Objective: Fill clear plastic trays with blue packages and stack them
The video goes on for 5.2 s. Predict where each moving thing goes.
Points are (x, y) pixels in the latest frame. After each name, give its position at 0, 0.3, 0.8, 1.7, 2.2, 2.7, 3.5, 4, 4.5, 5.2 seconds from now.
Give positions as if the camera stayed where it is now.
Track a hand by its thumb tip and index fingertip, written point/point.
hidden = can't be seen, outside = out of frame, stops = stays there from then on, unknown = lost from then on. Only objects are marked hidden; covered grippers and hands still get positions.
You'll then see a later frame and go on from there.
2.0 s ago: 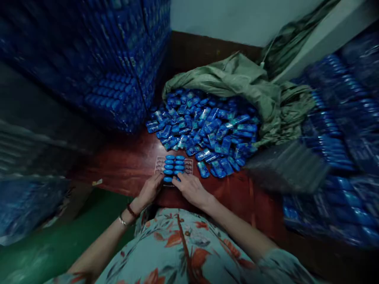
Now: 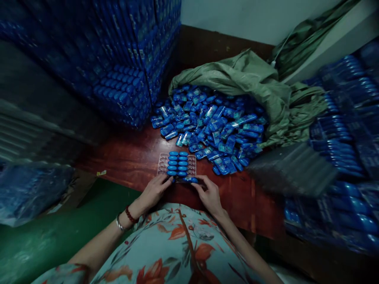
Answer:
blue package: (189, 180) (182, 181) (184, 181) (180, 180) stops
blue package: hidden hidden hidden (201, 138) (158, 150) (164, 154) (163, 152) stops
blue package: hidden hidden hidden (212, 155) (194, 154) stops
blue package: hidden hidden hidden hidden hidden hidden (184, 133) (162, 131) (158, 159) (162, 156)
blue package: hidden hidden hidden hidden hidden hidden (194, 137) (210, 143) (194, 162) (191, 160)
left hand: (166, 183)/(175, 178) (168, 185)/(177, 180) (169, 183)/(177, 176) (194, 144)/(201, 136) (158, 154)/(159, 149) (163, 155)/(165, 157) (182, 140)/(186, 133) (166, 135)/(166, 130) (153, 159)/(159, 156) (162, 157)/(164, 158)
right hand: (193, 182)/(192, 178) (189, 185)/(180, 181) (192, 178)/(184, 172) (212, 157)/(210, 151) (197, 156)/(190, 150) (198, 157)/(190, 151) (199, 144)/(190, 140) (209, 146)/(208, 141) (199, 165)/(195, 161) (190, 162)/(188, 161)

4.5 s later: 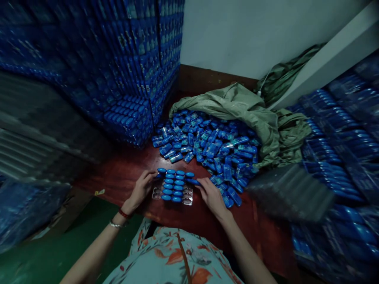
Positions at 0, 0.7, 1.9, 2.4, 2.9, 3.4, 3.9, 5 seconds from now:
blue package: hidden hidden (169, 148) (142, 174) (158, 181) stops
blue package: hidden hidden (177, 151) (204, 189) (190, 186) (188, 185) (186, 182) (186, 182)
blue package: hidden hidden hidden (159, 154) (159, 154) (159, 154) (160, 156) (146, 190)
blue package: hidden hidden hidden (191, 158) (191, 158) (191, 158) (190, 158) (188, 189)
left hand: (153, 178)/(158, 175) (161, 176)/(164, 177) (172, 151)/(174, 151) (144, 175)/(143, 172) (153, 185)/(161, 179) (156, 184)/(163, 179) (161, 157)/(162, 153) (142, 194)/(147, 187)
right hand: (198, 185)/(194, 180) (189, 181)/(187, 181) (181, 157)/(174, 155) (208, 186)/(205, 182) (197, 188)/(187, 185) (195, 178)/(189, 172) (189, 162)/(189, 153) (190, 192)/(186, 185)

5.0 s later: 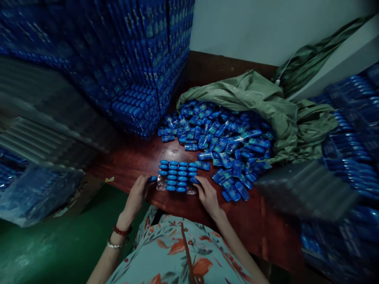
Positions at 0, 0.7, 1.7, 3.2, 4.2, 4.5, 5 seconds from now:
blue package: (153, 180) (159, 176) (161, 172) (161, 169) stops
blue package: hidden hidden hidden (152, 180) (160, 173) stops
blue package: (203, 166) (203, 166) (203, 166) (190, 182) stops
blue package: (168, 139) (168, 139) (168, 139) (168, 139) (168, 139) (171, 138) (151, 157)
left hand: (149, 183)/(153, 177) (153, 181)/(159, 175) (153, 177)/(163, 170) (146, 185)/(149, 178) (154, 158)/(160, 154) (171, 140)/(173, 135) (149, 159)/(151, 152)
right hand: (196, 184)/(192, 177) (199, 185)/(193, 180) (195, 180)/(187, 176) (195, 186)/(189, 182) (212, 166)/(203, 159) (199, 146)/(196, 145) (197, 154)/(194, 150)

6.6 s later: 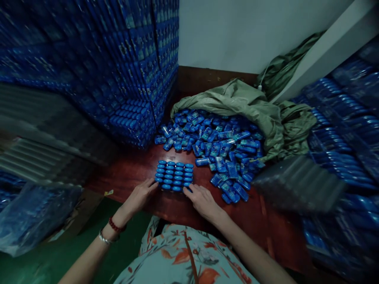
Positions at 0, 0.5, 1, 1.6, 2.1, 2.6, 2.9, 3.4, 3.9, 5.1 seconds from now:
clear plastic tray: (174, 177) (174, 175) (172, 175) (169, 175) (172, 174) (124, 118) (120, 100) stops
clear plastic tray: hidden hidden hidden hidden hidden hidden hidden hidden (302, 193) (196, 198)
left hand: (153, 189)/(161, 187) (152, 185)/(159, 184) (154, 190)/(162, 190) (160, 175)/(154, 160) (158, 170)/(155, 160) (120, 142)/(99, 134) (133, 116)/(110, 106) (158, 155)/(143, 140) (251, 186)/(274, 181) (185, 207)/(189, 193)
right hand: (193, 194)/(183, 190) (190, 192)/(181, 189) (189, 189)/(182, 189) (177, 181)/(179, 162) unknown

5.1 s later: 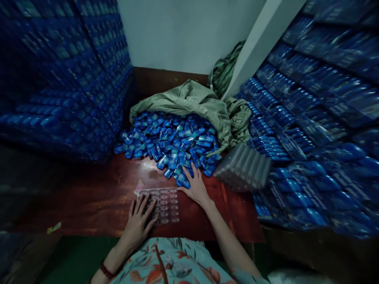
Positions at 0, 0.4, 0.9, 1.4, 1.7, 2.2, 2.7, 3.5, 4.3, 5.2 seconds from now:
blue package: hidden (147, 175) (142, 175) (137, 182) (134, 182) (151, 193) (155, 190) (149, 187) stops
blue package: hidden hidden hidden (164, 159) (164, 185) (162, 191) (161, 189) (158, 187) stops
blue package: hidden hidden hidden (154, 172) (154, 172) (154, 172) (154, 172) (155, 168) (149, 198) (153, 190)
blue package: hidden hidden hidden hidden hidden (179, 176) (179, 176) (178, 175) (162, 193) (161, 191)
left hand: (154, 216)/(156, 200) (155, 216)/(156, 198) (146, 176)/(140, 169) (136, 187)/(137, 179) (134, 187)/(135, 187) (145, 199)/(153, 193) (155, 195)/(160, 194) (158, 172)/(158, 164) (142, 204)/(149, 196) (152, 197)/(159, 194)
right hand: (178, 187)/(183, 167) (174, 177)/(170, 157) (168, 167)/(163, 160) (168, 162)/(161, 160) (170, 185)/(168, 181) (173, 192)/(165, 186) (167, 193)/(162, 190) (181, 181)/(178, 172) (167, 194)/(162, 195) (185, 169)/(181, 162)

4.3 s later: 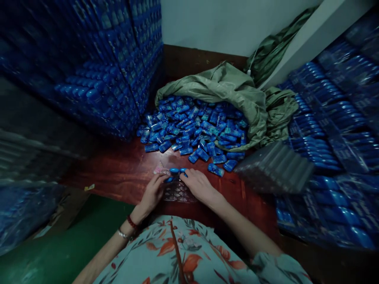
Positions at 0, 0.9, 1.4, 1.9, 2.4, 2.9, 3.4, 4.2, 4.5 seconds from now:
blue package: (169, 179) (173, 172) stops
blue package: (203, 155) (203, 155) (193, 164) (190, 183) (182, 180) stops
blue package: (194, 158) (194, 158) (183, 162) (171, 167) (157, 174) (171, 180) stops
blue package: hidden hidden hidden (218, 171) (218, 171) (218, 171) (214, 169) (183, 187) (181, 185)
blue package: hidden hidden hidden (165, 146) (165, 146) (165, 146) (165, 146) (161, 154) (152, 183)
left hand: (163, 183)/(170, 177) (172, 179)/(178, 178) (177, 173)/(180, 169) unknown
right hand: (187, 179)/(181, 179) (206, 158)/(203, 151) (197, 166)/(196, 157) (195, 184)/(192, 179) (183, 184)/(178, 181) (192, 189)/(178, 178) (215, 174)/(213, 165) (189, 190)/(181, 183) (186, 190)/(178, 182)

